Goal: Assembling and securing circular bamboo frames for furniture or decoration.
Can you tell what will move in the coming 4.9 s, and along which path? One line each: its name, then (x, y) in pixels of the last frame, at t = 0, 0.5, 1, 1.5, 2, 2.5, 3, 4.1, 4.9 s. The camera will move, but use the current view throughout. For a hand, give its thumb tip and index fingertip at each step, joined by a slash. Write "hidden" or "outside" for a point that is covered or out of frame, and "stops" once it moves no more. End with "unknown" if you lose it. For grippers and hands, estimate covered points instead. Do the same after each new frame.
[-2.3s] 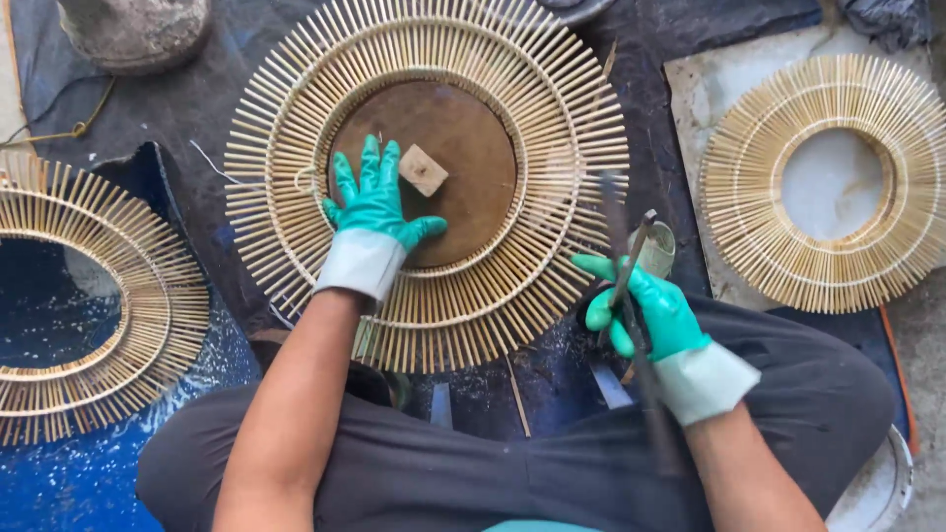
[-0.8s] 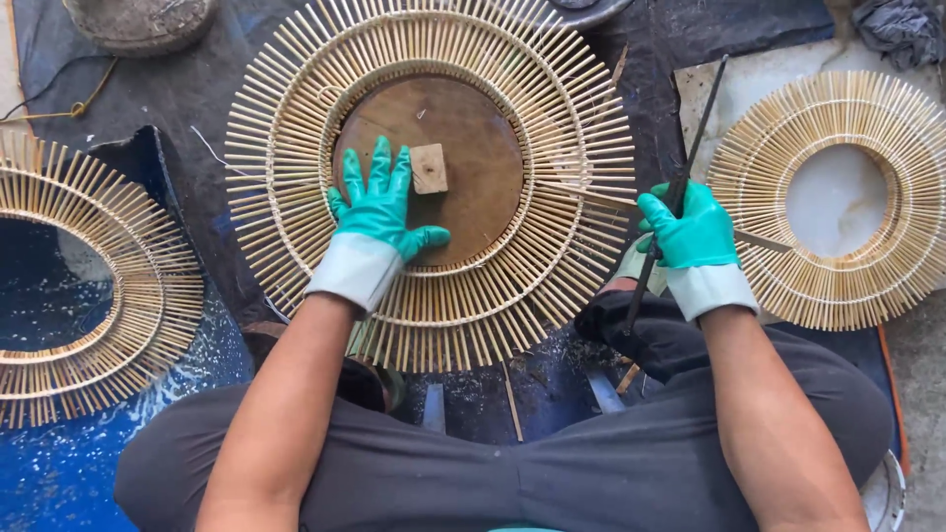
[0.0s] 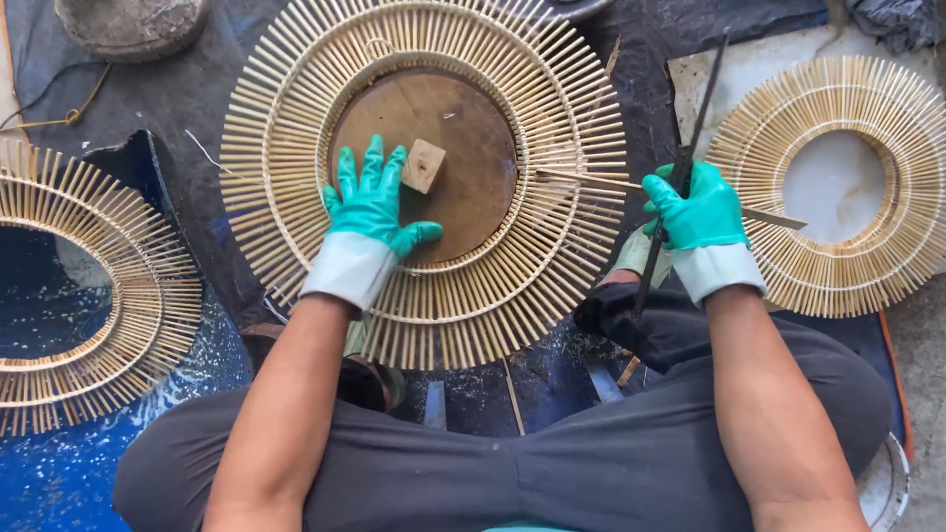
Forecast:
large round bamboo sunburst frame: (423, 166) (423, 165) (421, 165) (423, 161) (427, 159) (434, 162) (440, 180) (460, 188) (426, 169)
long dark metal blade: (680, 177) (671, 189) (658, 219) (756, 368) (708, 387) (701, 394) (795, 399) (848, 499) (843, 486)
thin flat bamboo stick: (673, 197) (662, 211) (656, 239) (603, 358) (585, 364) (600, 375) (699, 410) (843, 464) (854, 455)
round wooden turntable with center block: (423, 166) (421, 165) (420, 167) (417, 171) (421, 173) (429, 174) (436, 186) (457, 191) (419, 168)
left hand: (435, 237)/(398, 149) (430, 236)/(400, 143) (440, 236)/(381, 149) (495, 263)/(436, 200) (482, 259)/(438, 202) (475, 278)/(436, 217) (449, 301)/(408, 236) (304, 302)/(307, 289) (317, 270)/(275, 261)
right hand: (650, 180)/(662, 174) (639, 198)/(650, 191) (629, 216)/(637, 217) (647, 305)/(636, 281) (612, 323)/(601, 304) (608, 338)/(599, 316) (705, 344)/(679, 321) (859, 470)/(834, 468) (816, 503)/(862, 471)

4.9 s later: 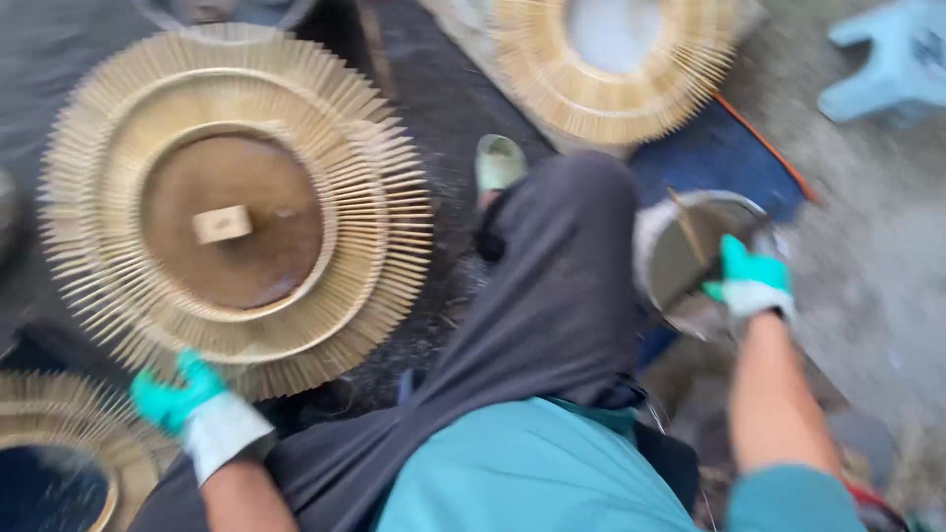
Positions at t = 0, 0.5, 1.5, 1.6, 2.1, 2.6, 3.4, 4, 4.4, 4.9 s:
large round bamboo sunburst frame: (234, 219) (264, 217) (238, 239) (230, 236) (216, 235) (198, 244) (217, 275) outside (105, 233) (241, 240)
thin flat bamboo stick: (692, 236) (675, 252) stops
round wooden turntable with center block: (229, 222) (285, 209) (277, 229) (269, 225) (255, 220) (221, 231) (243, 240) stops
left hand: (188, 352)/(146, 365) (213, 313)/(196, 303) (244, 309)/(205, 313) (243, 312)/(221, 311) (199, 333)/(167, 326) (282, 309)/(244, 319) (379, 383)/(330, 331) outside outside (138, 372)/(140, 362)

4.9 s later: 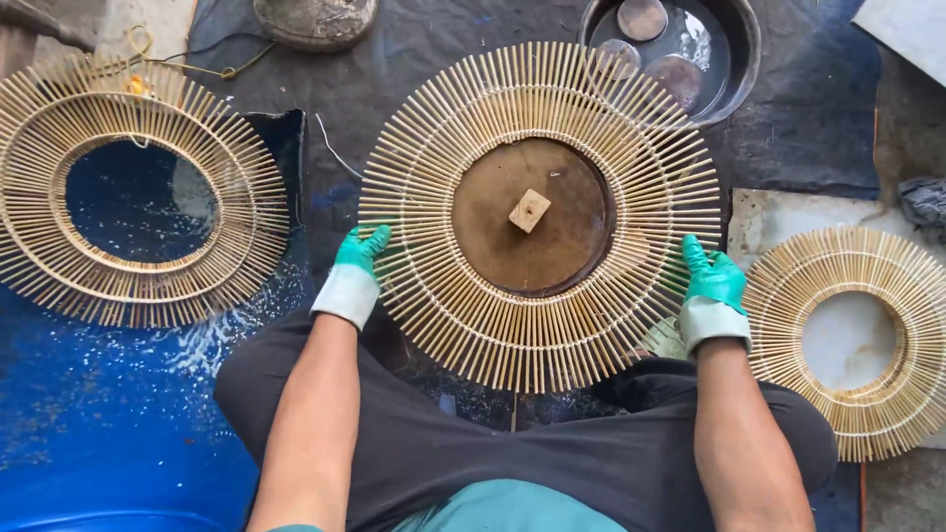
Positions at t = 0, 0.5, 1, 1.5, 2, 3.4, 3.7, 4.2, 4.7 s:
large round bamboo sunburst frame: (537, 216) (527, 202) (534, 214) (544, 187) (535, 212) (534, 213) (541, 193) (538, 198) (515, 195)
long dark metal blade: hidden hidden hidden hidden hidden outside outside outside (768, 525)
round wooden turntable with center block: (529, 213) (529, 213) (531, 214) (540, 187) (531, 210) (527, 206) (530, 189) (527, 191) (511, 185)
left hand: (383, 226)/(385, 218) (395, 228)/(364, 202) (490, 277)/(475, 182) (497, 265)/(479, 165) (501, 287)/(469, 202) (510, 292)/(480, 219) (512, 270)/(487, 199) (551, 284)/(522, 208) (542, 247)/(484, 190)
right hand: (686, 240)/(690, 254) (667, 228)/(688, 231) (589, 234)/(614, 186) (580, 262)/(632, 173) (564, 244)/(592, 176) (774, 336)/(818, 302) outside outside unknown

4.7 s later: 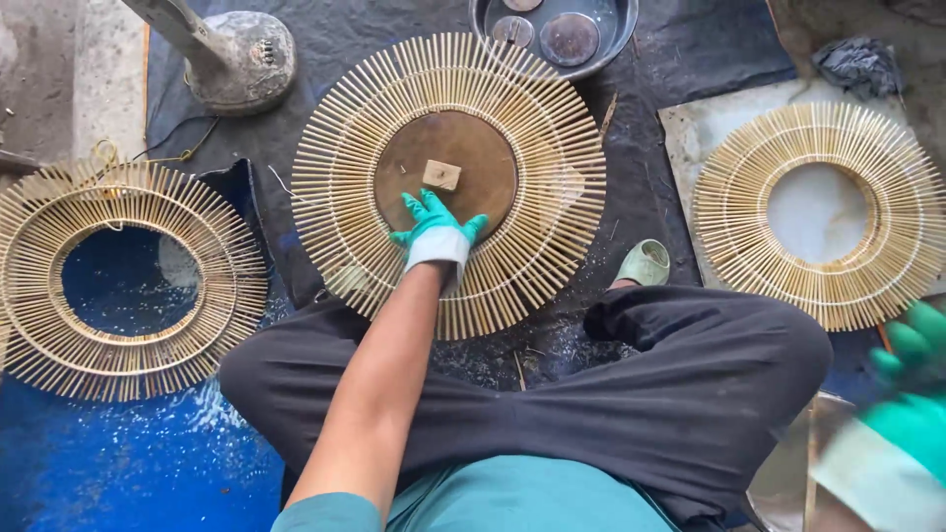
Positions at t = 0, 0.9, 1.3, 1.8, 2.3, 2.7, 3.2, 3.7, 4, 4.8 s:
large round bamboo sunburst frame: (448, 183) (454, 165) (450, 169) (456, 177) (454, 170) (453, 167) (451, 174) (461, 169) stops
long dark metal blade: (767, 417) (630, 285) (625, 289) (635, 290) (627, 287) (628, 280) (624, 284) (635, 283) (627, 275) (631, 271)
left hand: (485, 223)/(420, 187) (469, 233)/(427, 169) (485, 224)/(431, 174) (483, 229)/(434, 173) (488, 227)/(434, 180) (484, 227)/(434, 174) (486, 223)/(434, 182) stops

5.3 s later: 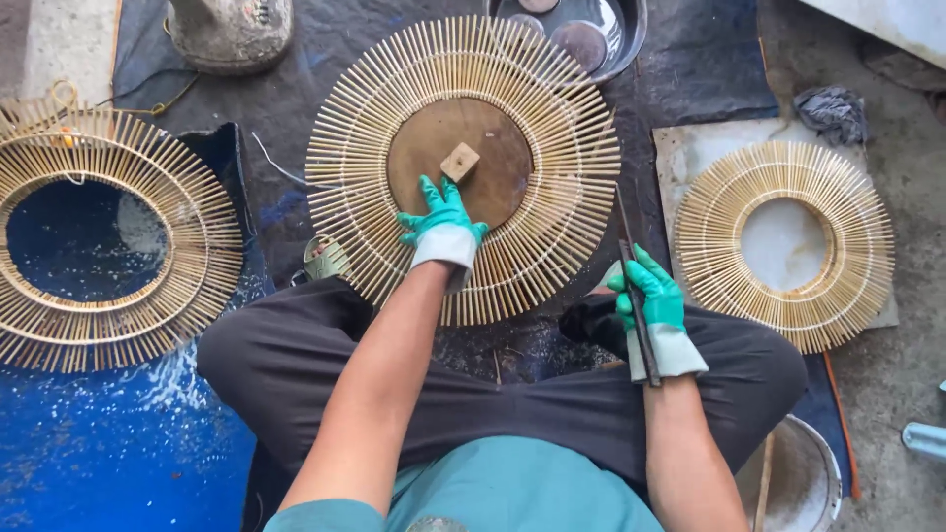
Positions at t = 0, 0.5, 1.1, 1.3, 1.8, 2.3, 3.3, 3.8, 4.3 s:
long dark metal blade: (634, 288) (635, 281) (636, 282) (631, 280) (635, 308) (630, 312) (631, 297) (632, 299) (636, 303)
left hand: (488, 226)/(444, 173) (483, 230)/(451, 170) (475, 232)/(452, 170) (472, 232)/(452, 169) (497, 219)/(452, 169) stops
right hand: (632, 264)/(632, 245) (640, 261)/(639, 245) (643, 260)/(646, 241) (637, 261)/(639, 241) (636, 285)/(634, 266) (631, 289)/(629, 268) (637, 274)/(637, 254) stops

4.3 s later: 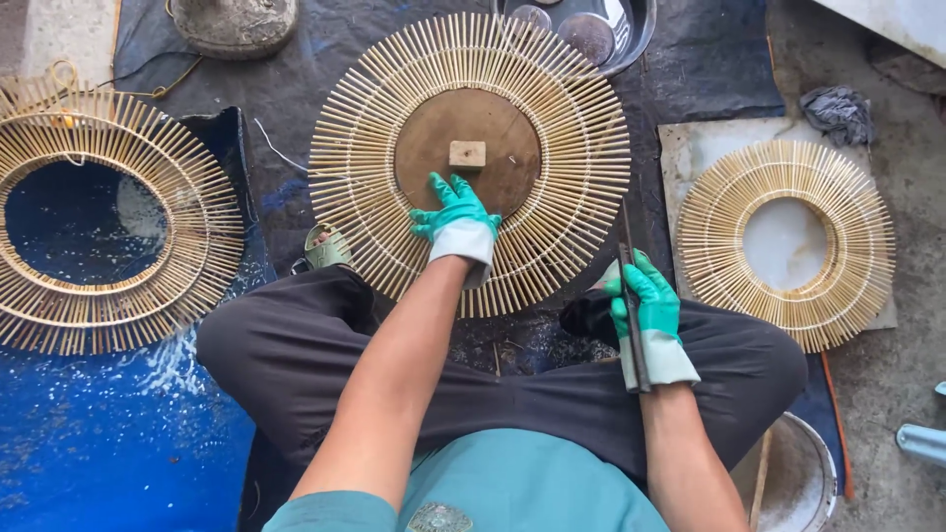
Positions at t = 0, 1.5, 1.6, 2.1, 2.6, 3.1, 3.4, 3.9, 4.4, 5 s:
long dark metal blade: (631, 299) (632, 279) (636, 289) (628, 304) (661, 277) (627, 293) stops
right hand: (631, 268)/(631, 250) (640, 262)/(643, 242) (636, 263)/(637, 245) (627, 280)/(626, 263) (651, 271)/(659, 253) (640, 265)/(608, 267) stops

